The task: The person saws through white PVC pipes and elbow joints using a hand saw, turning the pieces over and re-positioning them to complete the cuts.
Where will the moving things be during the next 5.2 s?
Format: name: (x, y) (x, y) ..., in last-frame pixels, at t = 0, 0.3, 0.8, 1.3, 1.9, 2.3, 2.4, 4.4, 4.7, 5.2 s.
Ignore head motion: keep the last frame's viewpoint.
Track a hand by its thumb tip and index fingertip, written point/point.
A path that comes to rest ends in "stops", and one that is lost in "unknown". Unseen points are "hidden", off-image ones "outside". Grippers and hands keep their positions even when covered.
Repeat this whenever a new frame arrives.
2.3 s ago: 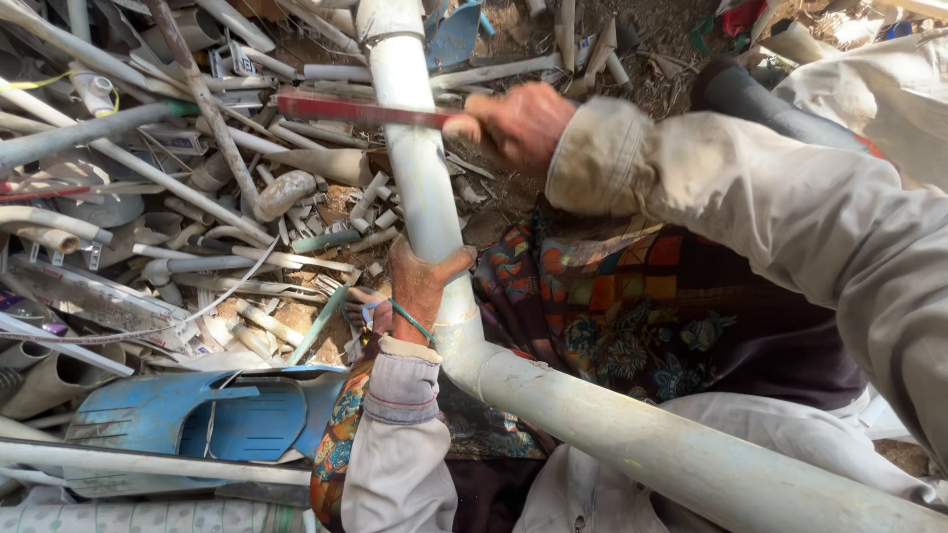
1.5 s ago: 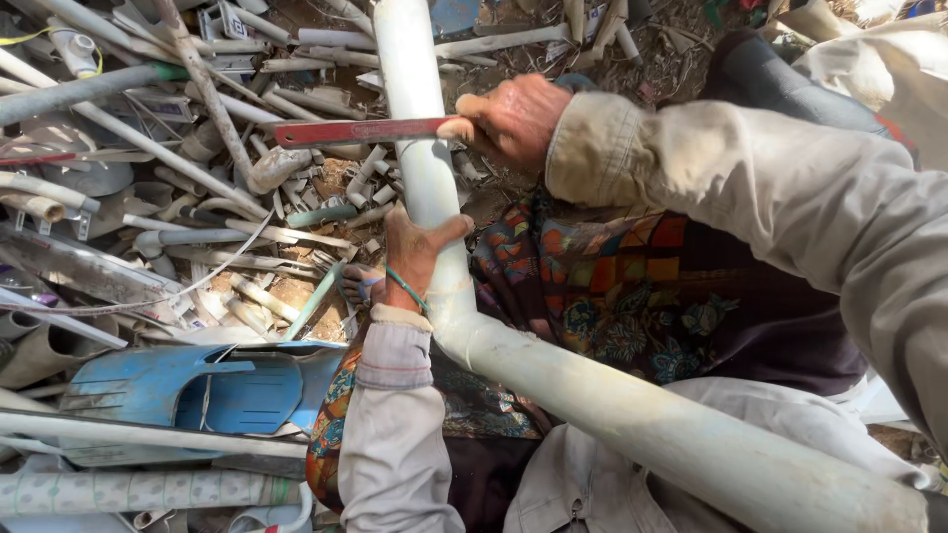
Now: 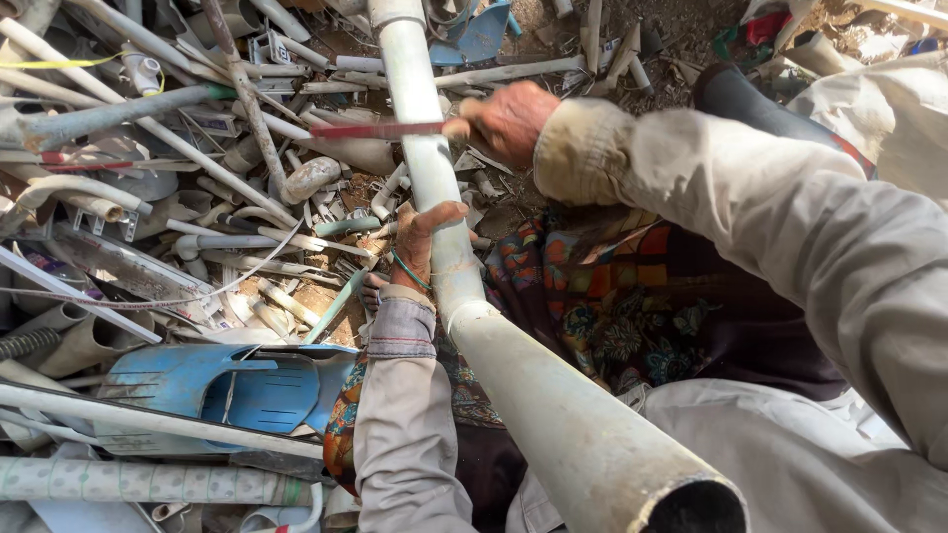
white PVC pipe with elbow joints: (465, 308) (466, 301) (457, 319) (454, 323) (456, 317) (453, 324) (456, 322) (438, 223) (458, 238) (440, 219)
red hacksaw blade: (385, 130) (391, 121) (383, 82) (384, 95) (385, 110) (389, 56) outside hidden (467, 164) (463, 228)
left hand: (451, 208)/(460, 209) (451, 203)/(464, 203) (451, 211)/(473, 212) (459, 215)/(478, 205) (456, 216)/(471, 205) (457, 212)/(473, 200) (460, 213)/(477, 197) (322, 199)/(271, 185) (384, 198)/(363, 189) (378, 201)/(351, 204)
right hand: (473, 126)/(483, 122) (471, 124)/(489, 122) (474, 87)/(483, 74) (475, 56)/(495, 48) (479, 101)/(497, 94) (475, 103)/(494, 87) (473, 77)/(504, 65) (477, 104)/(485, 118) (485, 211)/(489, 226) (483, 261)/(484, 273)

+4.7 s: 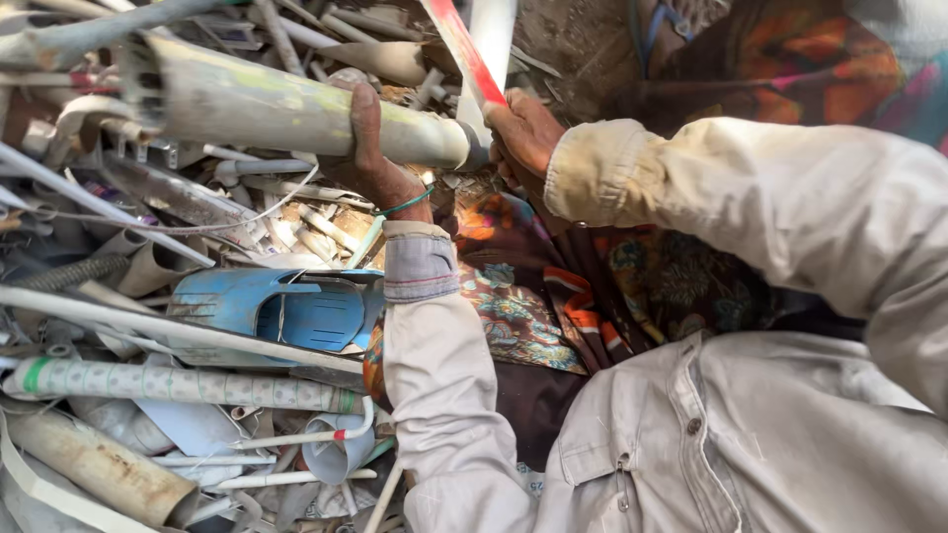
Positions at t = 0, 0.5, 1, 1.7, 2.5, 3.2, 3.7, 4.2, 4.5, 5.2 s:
white PVC pipe with elbow joints: (456, 144) (441, 124) (467, 69) (449, 105) (457, 108) (455, 110) (449, 111) (434, 129) (429, 120) (439, 109)
red hacksaw blade: (465, 52) (469, 134) (475, 121) (459, 129) (421, 137) (427, 119) (383, 139) (453, 123) (441, 113) (435, 134)
left hand: (366, 98)/(344, 88) (368, 105)/(340, 111) (366, 87)/(360, 84) (351, 121)/(367, 130) (336, 123)/(329, 126) (322, 132)/(331, 139) (328, 140)/(338, 140) (330, 145)/(335, 143) (337, 140)/(336, 133) (334, 145)/(333, 133)
right hand: (488, 110)/(494, 129) (491, 172)/(493, 185) (492, 155)/(498, 181) (461, 161)/(461, 185) (439, 212)/(440, 208) (439, 187)/(436, 182) (445, 205)/(437, 192) (443, 167)/(457, 188) (431, 179)/(438, 197) (446, 181)/(445, 211)

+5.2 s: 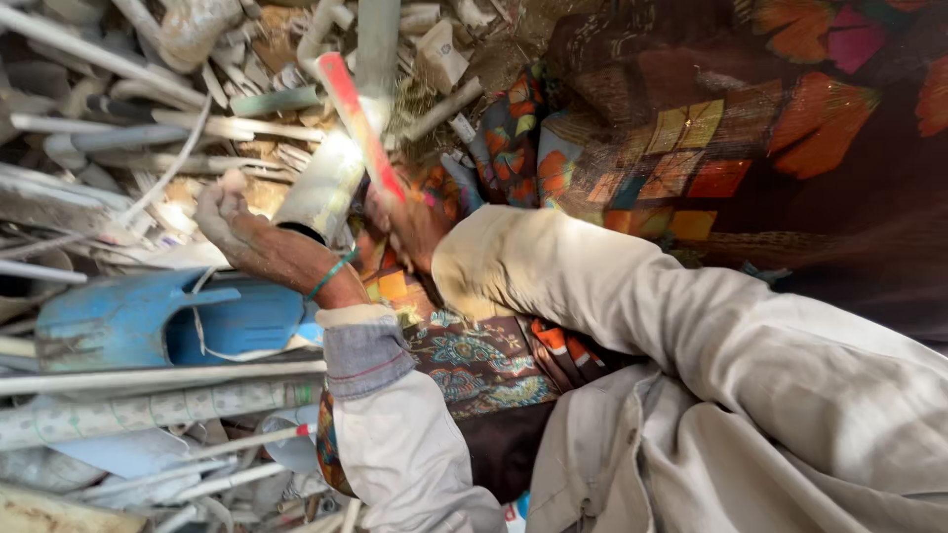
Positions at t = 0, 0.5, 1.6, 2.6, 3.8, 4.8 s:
white PVC pipe with elbow joints: (363, 126) (363, 115) (348, 141) (333, 147) (345, 120) (353, 140)
red hacksaw blade: (361, 129) (395, 131) (293, 139) (362, 143) (282, 127) (401, 147)
left hand: (228, 212)/(223, 184) (234, 198)/(239, 176) (216, 193)/(215, 163) (214, 183)/(261, 159) (302, 177)/(244, 146) (285, 189)/(246, 170)
right hand: (387, 193)/(390, 221) (383, 191)/(393, 216) (354, 234)/(372, 255) (377, 200)/(379, 197) (363, 218)/(366, 214) (418, 192)/(423, 229)

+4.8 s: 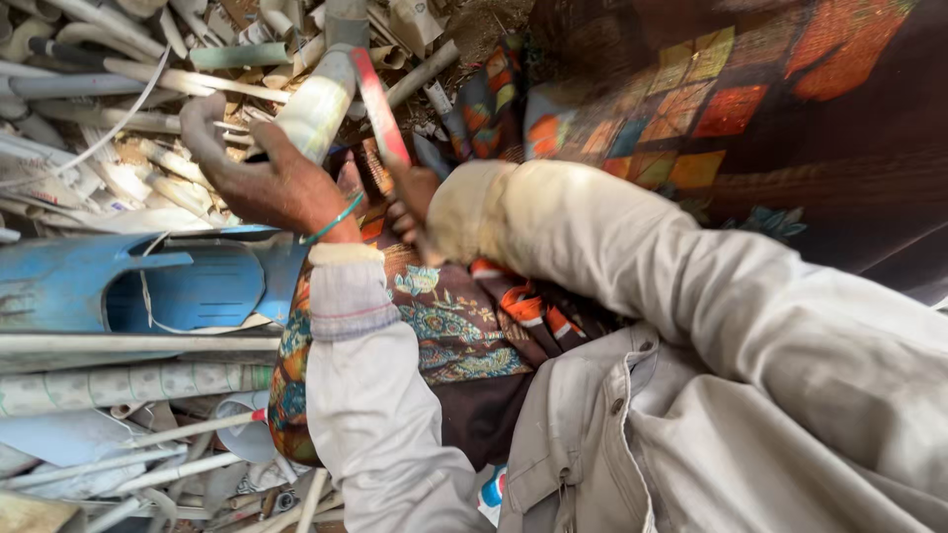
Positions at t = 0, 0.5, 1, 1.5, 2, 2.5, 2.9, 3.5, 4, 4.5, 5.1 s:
white PVC pipe with elbow joints: (332, 81) (320, 45) (342, 75) (353, 82) (337, 88) (344, 74) (344, 71) (324, 86) (344, 68) (341, 69) (352, 61)
red hacksaw blade: (379, 111) (360, 101) (368, 52) (394, 40) (387, 54) (337, 101) (296, 107) (349, 87) (300, 76) (261, 76) (310, 77)
left hand: (255, 128)/(213, 103) (260, 116)/(219, 80) (249, 145)/(200, 108) (208, 182)/(171, 158) (206, 202)/(182, 193) (180, 153)/(180, 136) (185, 152)/(186, 133) (174, 155)/(177, 130) (157, 90)/(138, 93) (155, 114)/(182, 109) (168, 122)/(185, 116)
right hand: (396, 159)/(399, 199) (384, 172)/(390, 212) (389, 114)/(395, 154) (405, 101)/(406, 137) (402, 101)/(404, 131) (378, 158)/(392, 196) (363, 162)/(382, 202) (367, 138)/(379, 177) (356, 151)/(361, 195) (343, 152)/(350, 198) (336, 160)/(339, 186)

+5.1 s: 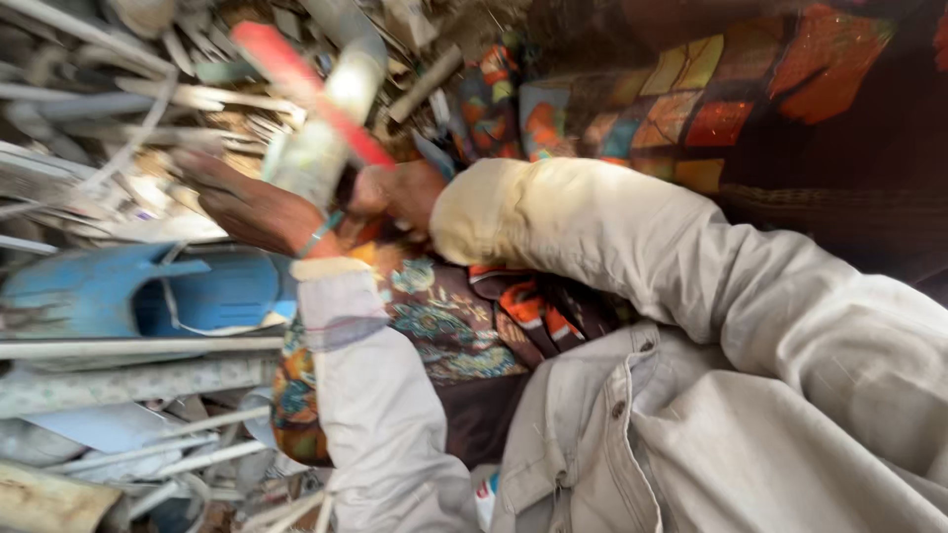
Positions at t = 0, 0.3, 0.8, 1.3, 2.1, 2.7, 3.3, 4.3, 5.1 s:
white PVC pipe with elbow joints: (355, 77) (346, 80) (334, 55) (332, 59) (338, 56) (331, 79) (331, 58) (335, 35) (330, 50)
red hacksaw blade: (315, 96) (355, 71) (297, 77) (284, 72) (316, 78) (368, 76) (272, 61) (301, 54) (289, 87)
left hand: (181, 157)/(200, 144) (190, 162)/(182, 149) (151, 134)/(127, 120) (224, 123)/(161, 83) (221, 127)/(187, 98) (228, 129)/(170, 96) (213, 124)/(144, 91) (170, 117)/(118, 91) (193, 152)/(137, 123)
right hand: (345, 179)/(351, 200) (377, 140)/(390, 190) (355, 164)/(353, 193) (359, 155)/(375, 192) (377, 132)/(396, 164) (385, 124)/(401, 161) (356, 132)/(375, 175) (358, 146)/(367, 184) (389, 137)/(428, 164)

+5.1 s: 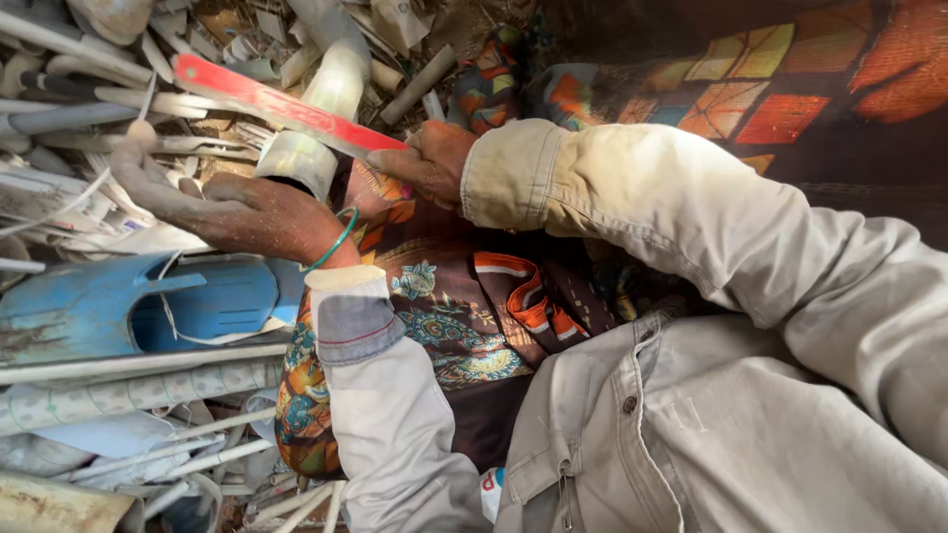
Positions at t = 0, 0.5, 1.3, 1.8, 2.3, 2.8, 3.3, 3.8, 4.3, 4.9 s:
white PVC pipe with elbow joints: (339, 77) (342, 82) (344, 69) (342, 78) (336, 109) (355, 89) (352, 99) (344, 96) (350, 103) (348, 110)
red hacksaw blade: (293, 111) (330, 106) (326, 88) (350, 90) (363, 94) (286, 116) (268, 111) (235, 125) (251, 124) (247, 120)
left hand: (201, 187)/(142, 159) (201, 194)/(128, 166) (186, 180)/(148, 149) (185, 186)/(146, 151) (208, 200)/(150, 169) (186, 203)/(143, 166) (188, 208)/(147, 168) (177, 204)/(157, 164) (186, 211)/(150, 167) (179, 208)/(141, 178)
right hand: (396, 159)/(435, 183) (397, 146)/(420, 181) (400, 150)/(401, 187) (398, 153)/(405, 177) (406, 120)/(447, 134) (389, 177)/(364, 164) (391, 183)/(352, 154) (382, 192)/(360, 165) (396, 194)/(366, 165) (358, 174)/(367, 167)

